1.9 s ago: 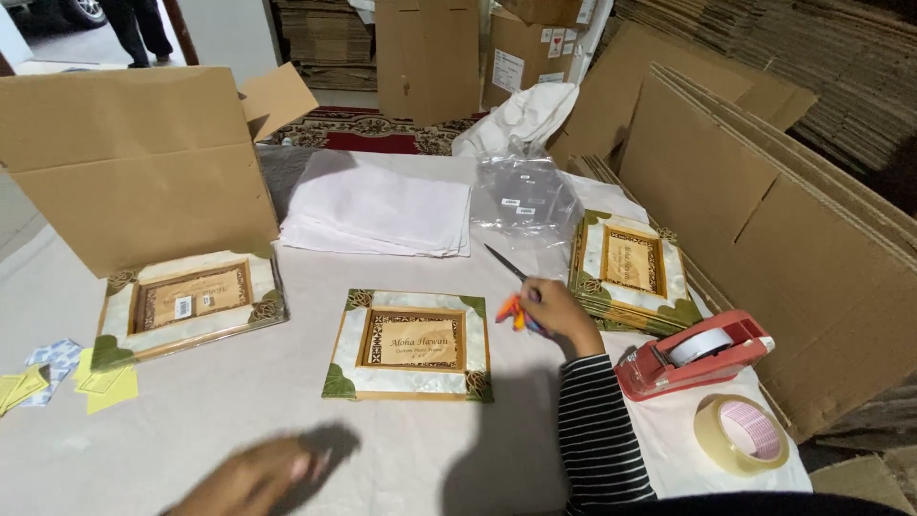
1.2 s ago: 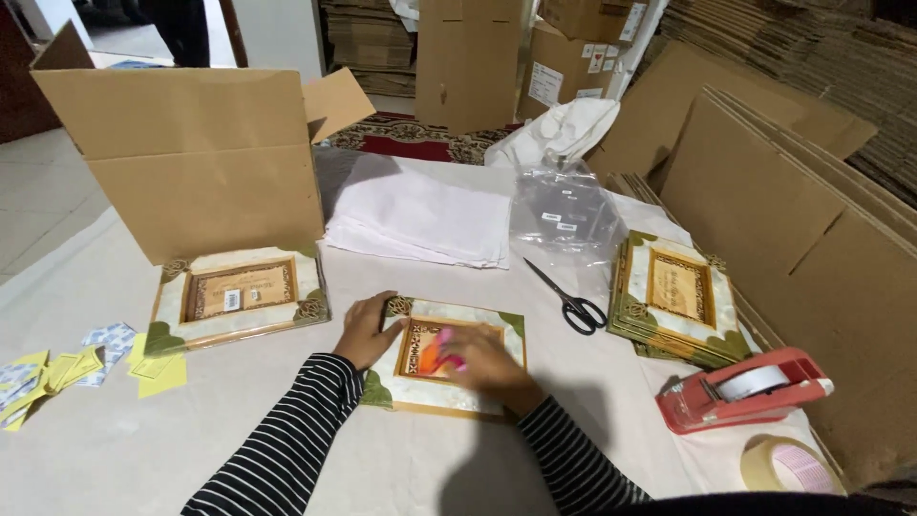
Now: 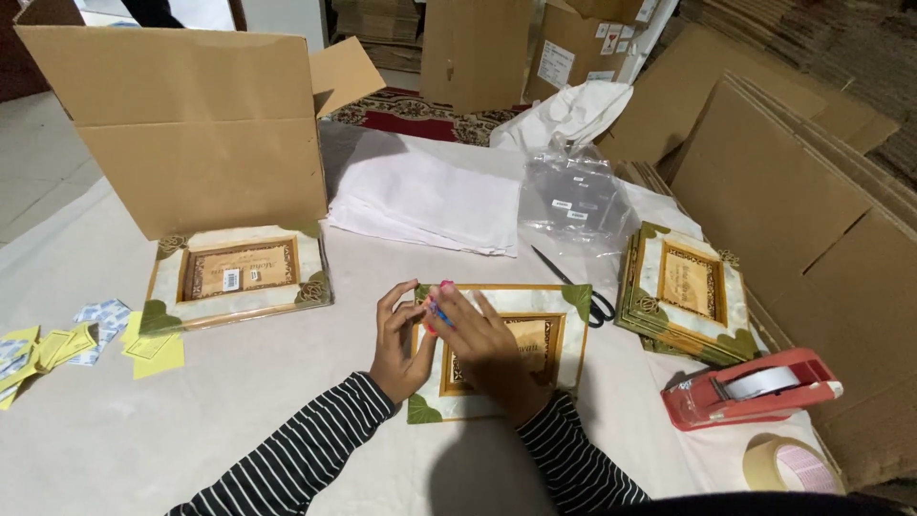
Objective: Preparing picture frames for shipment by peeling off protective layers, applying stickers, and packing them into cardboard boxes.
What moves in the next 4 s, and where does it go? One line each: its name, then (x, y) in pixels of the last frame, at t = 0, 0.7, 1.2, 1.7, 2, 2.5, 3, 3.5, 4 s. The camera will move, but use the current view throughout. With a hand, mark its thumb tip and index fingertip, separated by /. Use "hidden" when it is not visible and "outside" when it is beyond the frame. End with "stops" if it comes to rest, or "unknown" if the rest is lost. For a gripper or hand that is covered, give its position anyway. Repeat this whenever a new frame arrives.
Aloha Hawaii picture frame with green corners: (497, 351) (492, 347) (486, 332) (481, 331) (480, 332) (483, 334) (481, 332) (465, 327) (460, 333)
small pink, orange and blue cloth: (440, 307) (497, 290) (462, 300) (502, 280) (549, 276) (473, 289) (454, 294) (412, 347) (424, 369)
left hand: (432, 326)/(420, 312) (429, 320)/(412, 307) (423, 322)/(406, 316) (417, 314)/(399, 306) (415, 314)/(398, 303) (429, 342)/(404, 315) (413, 355)/(400, 311) (390, 292)/(363, 269) (402, 306)/(370, 286)
right hand: (445, 326)/(420, 311) (511, 301)/(494, 287) (446, 344)/(455, 301) (479, 321)/(497, 272) (525, 288)/(553, 257) (447, 348)/(466, 290) (430, 359)/(447, 309) (403, 389)/(401, 358) (432, 381)/(421, 381)

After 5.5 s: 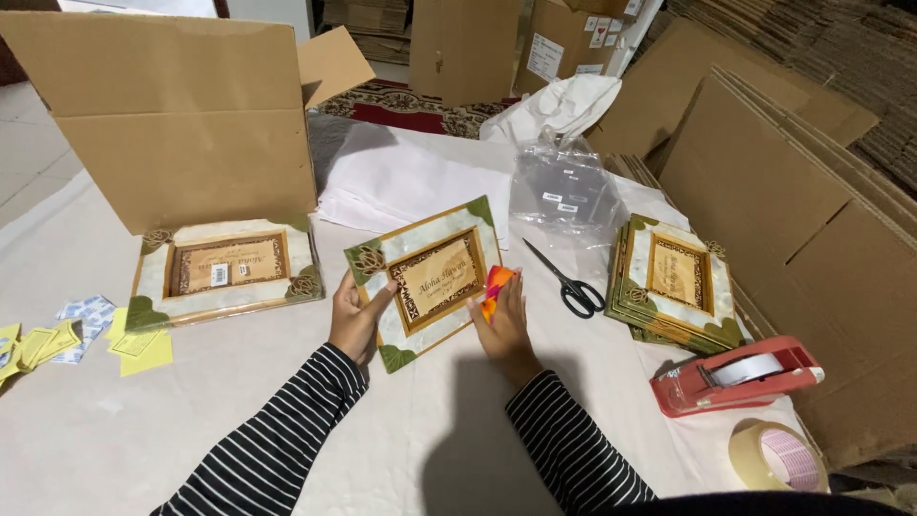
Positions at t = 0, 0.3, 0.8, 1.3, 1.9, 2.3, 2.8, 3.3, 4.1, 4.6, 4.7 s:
Aloha Hawaii picture frame with green corners: (431, 281) (472, 297) (466, 297) (443, 285) (453, 291) (486, 297) (454, 288) (445, 295) (477, 320) (480, 311) (476, 309)
small pink, orange and blue cloth: (496, 290) (508, 284) (490, 289) (443, 319) (483, 293) (482, 327) (431, 335) (469, 307) (514, 294) (442, 352) (439, 354)
left hand: (396, 284)/(371, 248) (456, 331)/(444, 284) (457, 331)/(462, 328) (417, 311)/(429, 294) (423, 320)/(434, 298) (457, 356)/(463, 313) (417, 326)/(433, 311) (399, 308)/(418, 309) (439, 333)/(458, 329) (428, 328)/(443, 347) (426, 323)/(442, 341)
right hand: (466, 302)/(508, 275) (475, 297)/(520, 256) (463, 306)/(504, 261) (417, 396)/(421, 316) (448, 319)/(483, 268) (493, 302)/(523, 263) (406, 382)/(449, 309) (468, 311)/(463, 309) (521, 285)/(522, 280) (443, 342)/(444, 335) (440, 348)/(441, 342)

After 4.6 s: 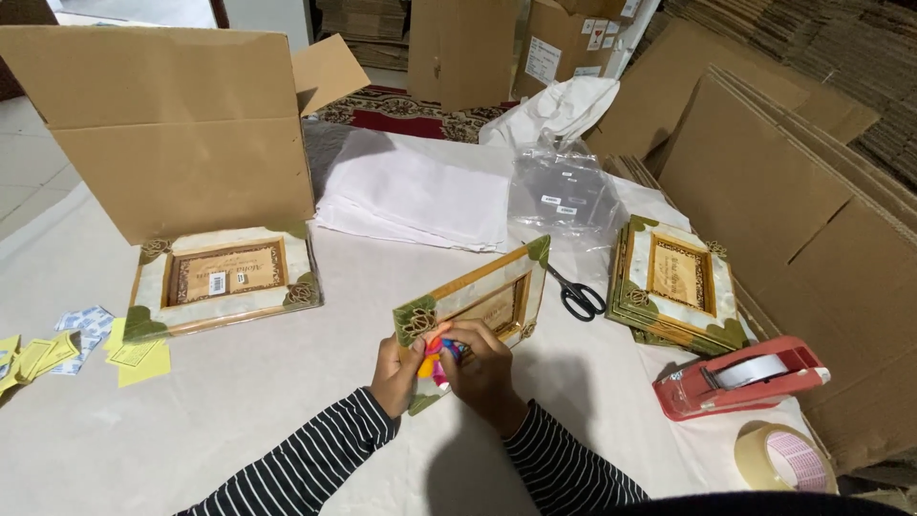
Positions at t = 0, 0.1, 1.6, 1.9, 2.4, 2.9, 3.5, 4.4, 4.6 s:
Aloha Hawaii picture frame with green corners: (476, 315) (472, 313) (460, 315) (462, 316) (465, 321) (485, 340) (496, 336) (512, 281) (476, 331)
small pink, orange and blue cloth: (438, 357) (436, 359) (502, 301) (461, 316) (506, 302) (535, 289) (574, 298) (592, 328) hidden
left hand: (424, 333)/(439, 352) (421, 328)/(438, 346) (402, 318)/(426, 311) (402, 323)/(424, 311) (411, 323)/(432, 332) (428, 362)/(446, 349) (438, 380)/(456, 343) (403, 319)/(390, 282) (389, 431)/(404, 412)
right hand: (440, 347)/(440, 339) (437, 353)/(437, 347) (496, 299)/(497, 298) (461, 328)/(455, 329) (508, 301)/(504, 294) (498, 321)/(500, 303) (603, 273)/(574, 281) (546, 299)/(567, 306) (496, 368)/(514, 371)

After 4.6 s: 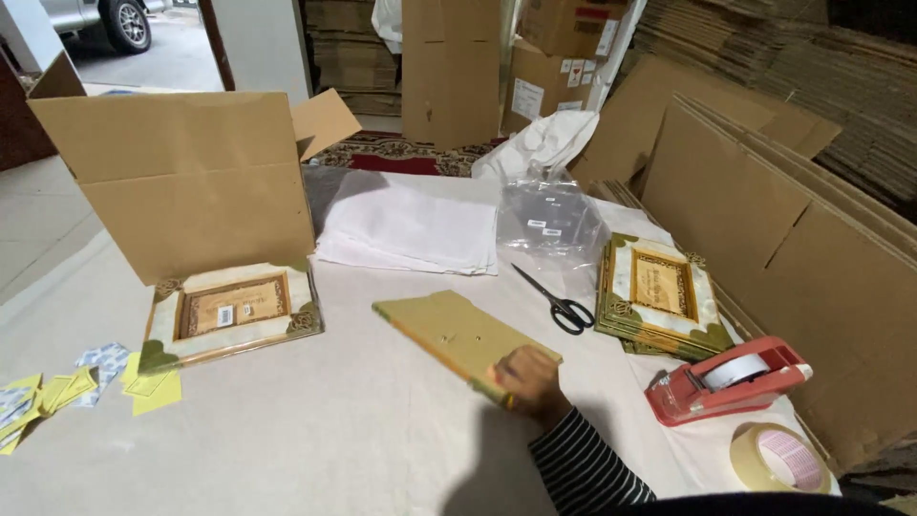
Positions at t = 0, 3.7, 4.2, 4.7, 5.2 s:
Aloha Hawaii picture frame with green corners: (464, 341) (451, 386) stops
small pink, orange and blue cloth: hidden (450, 327) (458, 330) (453, 329) (433, 343)
right hand: (484, 375)/(502, 378) (455, 352)/(444, 328) (460, 351)/(450, 328) (459, 353)/(450, 328) (444, 361)/(429, 339)

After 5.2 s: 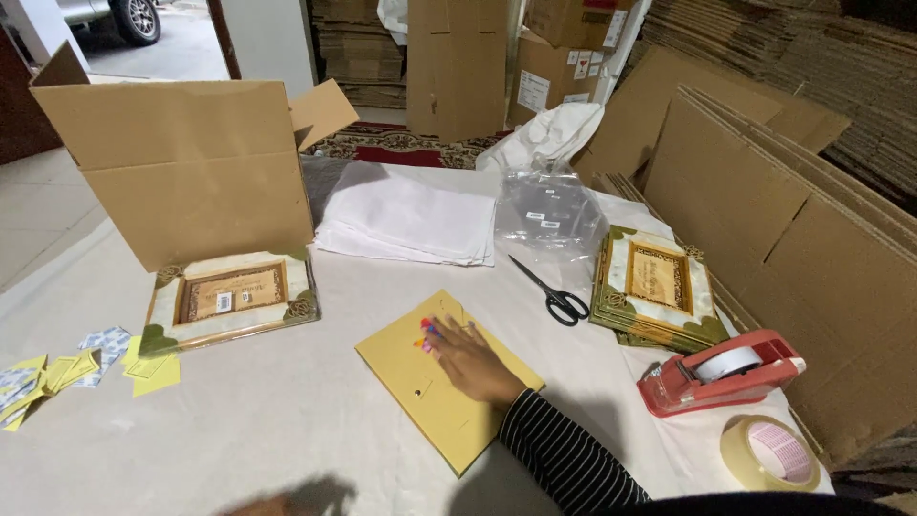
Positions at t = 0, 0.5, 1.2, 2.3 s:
Aloha Hawaii picture frame with green corners: (449, 380) (445, 378) (475, 322) (450, 314)
small pink, orange and blue cloth: (427, 335) (463, 321) (539, 285) (413, 356)
left hand: (315, 463)/(330, 467) (399, 340)/(384, 317) (407, 338)/(404, 310) (395, 333)/(414, 333)
right hand: (437, 354)/(424, 332) (462, 336)/(458, 314) (534, 286)/(532, 278) (418, 372)/(404, 359)

